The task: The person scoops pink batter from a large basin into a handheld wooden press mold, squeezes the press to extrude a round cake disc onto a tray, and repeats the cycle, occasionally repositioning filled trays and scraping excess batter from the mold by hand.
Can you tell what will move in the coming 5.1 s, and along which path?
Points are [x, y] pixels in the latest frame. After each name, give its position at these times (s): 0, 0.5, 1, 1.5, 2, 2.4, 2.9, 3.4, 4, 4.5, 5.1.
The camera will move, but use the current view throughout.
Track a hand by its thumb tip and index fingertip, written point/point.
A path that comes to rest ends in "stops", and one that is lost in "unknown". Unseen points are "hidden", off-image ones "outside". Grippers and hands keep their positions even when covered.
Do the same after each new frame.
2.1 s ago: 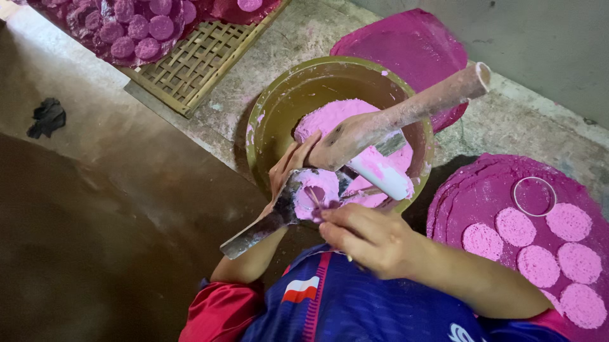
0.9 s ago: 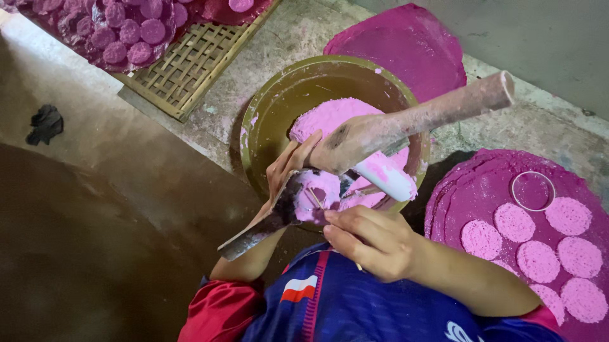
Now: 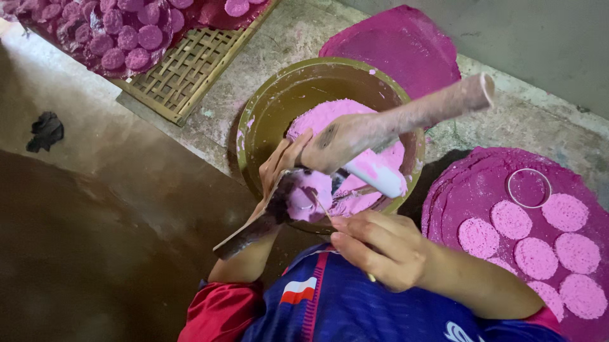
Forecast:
wooden press mold with brass tube: [322, 171] [322, 174] [340, 179] [289, 105] [302, 111] [302, 111] [232, 149] [257, 165] [261, 159] [323, 164] [300, 136]
thin bamboo skewer: [328, 215] [320, 210] [334, 213] [497, 182] [415, 173] [420, 186] [456, 160] [489, 136] stops
narrow batter spatula: [357, 192] [357, 192] [357, 192] [357, 192] [357, 192] [357, 192] [340, 198] [335, 193] [329, 186] [379, 181] [365, 153]
left hand: [322, 164]/[306, 140] [318, 165]/[312, 133] [339, 168]/[333, 133] [316, 148]/[324, 107] [308, 145]/[345, 108] [307, 144]/[344, 107] [266, 169]/[254, 149] [279, 179]/[264, 165] [283, 175]/[271, 160] [328, 167]/[320, 137] [315, 148]/[309, 129]
right hand: [338, 251]/[340, 235] [328, 241]/[328, 228] [357, 241]/[348, 224] [562, 202]/[569, 191] [466, 173]/[465, 169] [474, 174]/[472, 179] [371, 203]/[367, 182] [312, 166]/[308, 161] [383, 208]/[380, 208] [419, 183]/[399, 165] [405, 179]/[389, 151]

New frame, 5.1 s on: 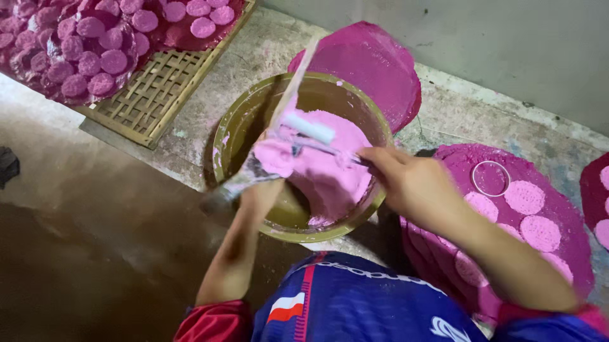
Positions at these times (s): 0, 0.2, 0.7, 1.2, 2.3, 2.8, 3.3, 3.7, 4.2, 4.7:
wooden press mold with brass tube: [276, 147] [287, 144] [295, 135] [311, 169] [306, 165] [280, 147] [262, 127] [223, 113] [428, 262] [477, 273]
narrow batter spatula: [338, 154] [322, 177] [336, 172] [347, 181] [352, 178] [310, 158] [301, 176] [315, 203] [307, 194] [307, 194]
left hand: [292, 158]/[285, 140] [295, 151]/[273, 120] [300, 146]/[272, 107] [322, 178]/[319, 148] [297, 176]/[296, 143] [289, 159]/[279, 133] [280, 154]/[237, 112] [253, 156]/[252, 150] [415, 258]/[412, 251] [432, 281]/[446, 263]
right hand: [380, 178]/[362, 153] [337, 190]/[326, 166] [350, 184]/[343, 166] [346, 187]/[348, 177] [345, 191]/[344, 182] [330, 175]/[319, 150] [322, 194]/[312, 174] [317, 174]/[339, 128] [513, 312]/[532, 272] outside/[493, 279]

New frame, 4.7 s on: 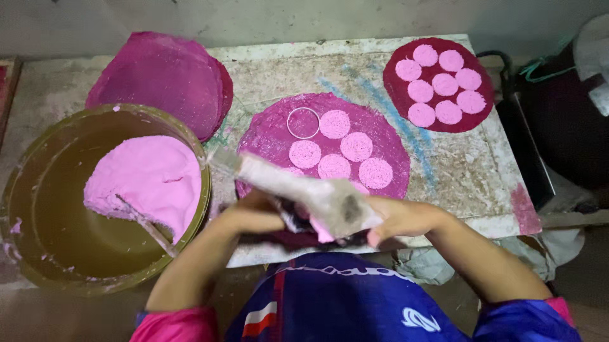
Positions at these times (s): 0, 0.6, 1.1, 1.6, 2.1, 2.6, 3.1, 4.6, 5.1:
wooden press mold with brass tube: [319, 204] [404, 173] [357, 169] [324, 171] [292, 166] [290, 160] [300, 156] [439, 167] [395, 158]
white ring mold: [303, 123] [303, 123] [303, 123] [303, 123] [303, 123] [303, 123] [303, 123] [327, 211] [287, 196]
left hand: [298, 230]/[307, 206] [255, 165]/[256, 157] [259, 213]/[230, 191] [229, 138]/[246, 124] [214, 144]/[222, 141] [210, 130]/[217, 129] [222, 128]/[233, 125] [343, 241]/[306, 189] [272, 206]/[255, 183]
right hand: [368, 248]/[330, 201] [399, 234]/[384, 206] [384, 214]/[357, 206] [363, 163]/[357, 198] [317, 164]/[342, 202] [314, 163]/[325, 176] [322, 156]/[343, 182] [474, 217]/[441, 193] [435, 190]/[389, 193]

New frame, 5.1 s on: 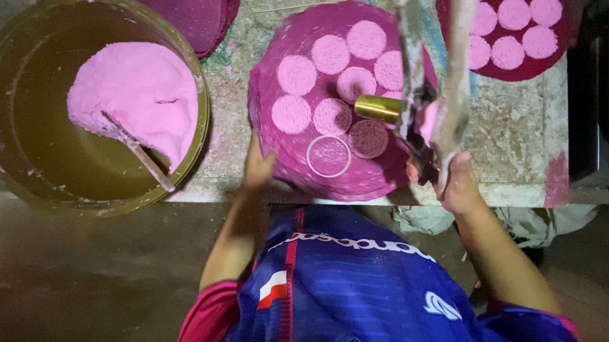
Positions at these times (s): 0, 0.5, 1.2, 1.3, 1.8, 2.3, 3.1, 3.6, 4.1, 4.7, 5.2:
wooden press mold with brass tube: [430, 109] [328, 130] [313, 115] [311, 110] [308, 117] [303, 101] outside [205, 27] stops
white ring mold: [328, 156] [328, 156] [328, 156] [328, 156] [328, 156] [328, 156] [289, 150] [241, 176] [239, 175] [234, 172] [234, 172]
left hand: [279, 146]/[263, 118] [213, 78]/[259, 51] [223, 89]/[243, 94] [220, 80]/[242, 87] [219, 84]/[237, 93] [213, 68]/[232, 75] [302, 171]/[259, 133] [260, 187]/[224, 155] [265, 126]/[261, 113] [276, 112]/[262, 101] [272, 103]/[265, 100]
right hand: [470, 156]/[412, 148] [373, 127]/[370, 161] [341, 119]/[372, 133] [341, 113]/[366, 124] [335, 118]/[351, 134] [330, 105]/[346, 111] [340, 30]/[330, 42] [232, 41]/[237, 36] [426, 76]/[432, 68] [415, 58]/[434, 38] [426, 33]/[427, 32]

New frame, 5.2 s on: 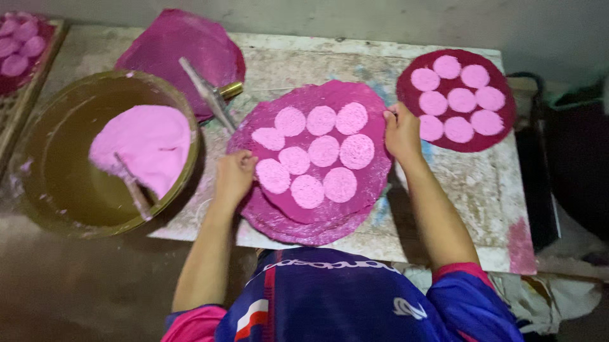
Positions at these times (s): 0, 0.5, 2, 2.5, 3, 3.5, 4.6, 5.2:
wooden press mold with brass tube: [211, 95] [211, 95] [213, 95] [213, 65] [171, 177] [93, 293] [64, 221] [10, 135]
white ring mold: [209, 211] [209, 211] [209, 211] [247, 204] [254, 192] [262, 179] stops
magenta mesh sheet with pink discs: [319, 152] [425, 148] [442, 166] stops
olive plastic basin of pink batter: [105, 154] [105, 154] [105, 154] [105, 154] [105, 154] [105, 154] [166, 147] [90, 153]
left hand: [256, 156]/[251, 154] [360, 109]/[350, 116] [216, 213]/[208, 205] [243, 204]/[241, 204] [166, 197]/[165, 170] [128, 288]/[139, 274] [100, 232]/[106, 212] [39, 137]/[54, 141]
right hand: [385, 108]/[387, 108] [521, 135]/[520, 136] [240, 119]/[241, 105] [216, 76]/[230, 90] [237, 201]/[251, 179] [168, 272]/[189, 239] [206, 79]/[213, 78] [150, 173]/[146, 165]

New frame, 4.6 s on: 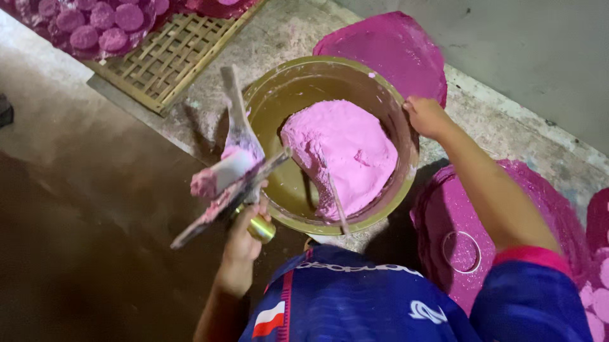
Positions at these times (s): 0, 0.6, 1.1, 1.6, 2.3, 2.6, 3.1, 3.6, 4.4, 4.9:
wooden press mold with brass tube: [236, 185] [222, 77] [210, 148] [235, 152] [244, 144] [227, 129] [316, 150] [291, 128] [309, 118] [314, 139]
narrow batter spatula: [334, 192] [334, 192] [363, 169] [314, 197] [304, 191] [338, 199] [345, 153] [322, 130] [365, 146] [361, 153]
left hand: [255, 208]/[259, 186] [241, 89]/[247, 97] [236, 163]/[239, 162] [260, 167]/[262, 160] [265, 161]/[265, 159] [249, 150]/[249, 151] [318, 155]/[314, 126] [298, 148]/[280, 115] [297, 122]/[287, 92] [312, 146]/[298, 113]
right hand: [401, 101]/[402, 101] [330, 178]/[321, 163] [389, 185]/[380, 167] [321, 206]/[314, 195] [329, 205]/[310, 188] [355, 202]/[335, 197] [369, 161]/[362, 161] [364, 171]/[342, 139] [379, 167]/[372, 150] [385, 157]/[372, 149]

